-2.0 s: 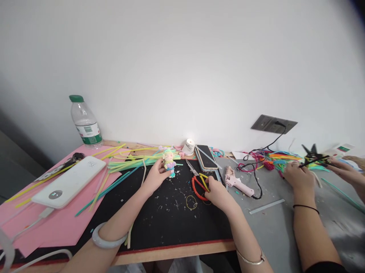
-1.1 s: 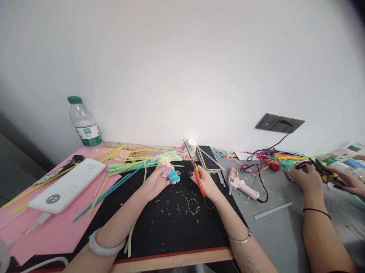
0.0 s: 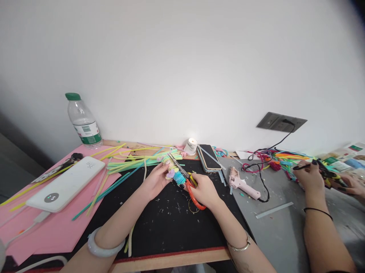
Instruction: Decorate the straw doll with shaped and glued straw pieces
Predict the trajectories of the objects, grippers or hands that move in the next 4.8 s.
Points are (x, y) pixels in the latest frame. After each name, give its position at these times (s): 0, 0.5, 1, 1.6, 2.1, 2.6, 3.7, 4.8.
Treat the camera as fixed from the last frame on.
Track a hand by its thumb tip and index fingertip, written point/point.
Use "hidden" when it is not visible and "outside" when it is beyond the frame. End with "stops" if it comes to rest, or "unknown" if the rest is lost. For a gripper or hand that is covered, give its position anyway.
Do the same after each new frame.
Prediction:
pastel pipe-cleaner doll: (175, 174) (173, 175) (173, 175) (171, 175) (172, 177) (174, 183) (174, 181) (173, 180)
red and yellow scissors: (188, 179) (186, 179) (186, 180) (188, 178) (189, 175) (203, 174) stops
left hand: (171, 163)/(171, 162) (169, 162)/(171, 163) (167, 161)/(171, 163) (167, 160)/(171, 164) (171, 162)/(173, 163) (175, 166)/(179, 166) (177, 166)/(177, 165) (179, 167)/(175, 162)
right hand: (185, 185)/(194, 187) (183, 186)/(193, 188) (182, 186)/(193, 189) (184, 183)/(195, 188) (194, 177)/(195, 173) (180, 177)/(180, 171) (189, 171)/(185, 171) (186, 174)/(182, 175)

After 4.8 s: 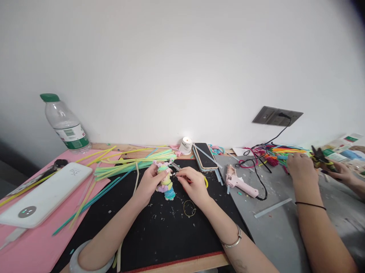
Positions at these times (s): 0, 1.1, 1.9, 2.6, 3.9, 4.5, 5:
pastel pipe-cleaner doll: (166, 183) (171, 175) stops
left hand: (171, 169)/(168, 164) (167, 171)/(169, 169) (167, 172)/(167, 172) stops
right hand: (179, 176)/(176, 178) (177, 181)/(173, 171) stops

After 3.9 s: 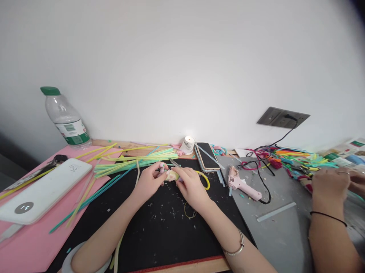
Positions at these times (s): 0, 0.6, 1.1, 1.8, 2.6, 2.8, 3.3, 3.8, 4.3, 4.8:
pastel pipe-cleaner doll: (171, 175) (171, 176) (172, 175) (172, 176) (178, 156) (180, 156) (180, 158) (179, 158) (177, 158) (172, 160)
left hand: (169, 172)/(168, 172) (169, 172)/(168, 172) (170, 172)/(169, 171) (170, 173)/(169, 173) (157, 160)/(157, 157) (157, 167)/(156, 157) (160, 163)/(159, 157) (161, 169)/(161, 157) (162, 165)/(162, 158) (160, 166)/(161, 159)
right hand: (180, 181)/(171, 169) (180, 180)/(170, 171) (180, 182)/(172, 170) (180, 182)/(171, 172) (179, 156)/(179, 152) (181, 159)/(182, 153) (178, 162)/(181, 155) (177, 163)/(180, 155) (176, 164)/(178, 156) (173, 169)/(174, 159)

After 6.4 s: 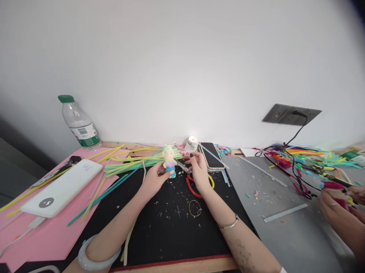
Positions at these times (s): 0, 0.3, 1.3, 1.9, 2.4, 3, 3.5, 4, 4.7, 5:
pastel pipe-cleaner doll: (169, 162) (178, 176) (177, 184) stops
yellow-green pipe cleaner: (129, 235) (129, 235) (129, 235) (139, 207) (159, 177) (186, 180) (182, 172) (192, 168) (190, 166) (190, 165)
beige pipe cleaner: (144, 177) (144, 177) hidden (134, 202) (153, 196) stops
left hand: (174, 171)/(172, 163) (180, 180)/(180, 177) unknown
right hand: (191, 156)/(191, 155) (199, 155)/(199, 162) (196, 157)/(199, 164) (195, 157)/(198, 164) (194, 158)/(197, 165) (174, 172)/(177, 181) (176, 167)/(183, 179) (177, 170)/(177, 164) (177, 168)/(179, 171) (178, 166)/(180, 169)

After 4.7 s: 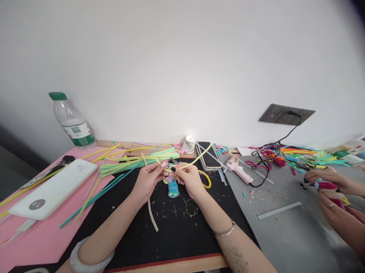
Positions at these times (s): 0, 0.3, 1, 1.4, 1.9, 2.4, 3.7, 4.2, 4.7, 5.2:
yellow-green pipe cleaner: (187, 165) (186, 164) (184, 164) (182, 163) (187, 161) (187, 162) (185, 163) (182, 164) (177, 162) (184, 159)
left hand: (166, 164)/(168, 164) (167, 165)/(169, 162) (168, 167)/(169, 164) (172, 172)/(165, 177) (168, 167)/(169, 164) (168, 168)/(168, 165) (168, 167)/(163, 177) (170, 170)/(162, 179) (173, 176)/(163, 183) (173, 171)/(175, 170)
right hand: (174, 168)/(175, 170) (174, 166)/(177, 169) (173, 167)/(174, 169) (173, 169)/(173, 168) (178, 164)/(180, 166) (176, 166)/(178, 169) (184, 160)/(181, 169) (175, 167)/(175, 168) (171, 172)/(174, 175) (177, 166)/(179, 169)

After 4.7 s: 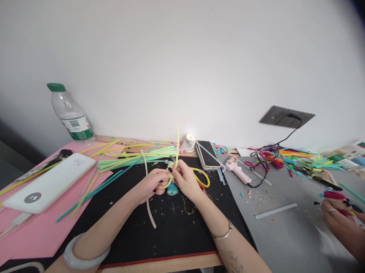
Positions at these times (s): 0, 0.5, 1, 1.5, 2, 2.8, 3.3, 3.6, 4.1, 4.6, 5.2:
yellow-green pipe cleaner: (177, 160) (185, 157) (179, 157) (179, 154) (174, 152) (165, 152) (159, 152) (161, 151) (165, 149) (164, 149) (159, 148)
left hand: (173, 174)/(162, 180) (173, 169)/(175, 168) (175, 172)/(171, 177) (171, 167)/(169, 171) (173, 170)/(172, 175) (172, 177)/(170, 180) (171, 177)/(168, 181) (173, 176)/(168, 181) (172, 174)/(166, 182) (171, 172)/(168, 180) (169, 169)/(171, 173)
right hand: (171, 170)/(173, 173) (177, 164)/(179, 167) (175, 165)/(174, 164) (174, 165)/(170, 166) (173, 168)/(175, 169) (171, 172)/(175, 179) (170, 173)/(172, 177) (172, 171)/(175, 177) (173, 169)/(175, 175) (175, 168)/(177, 173) (176, 166)/(178, 172)

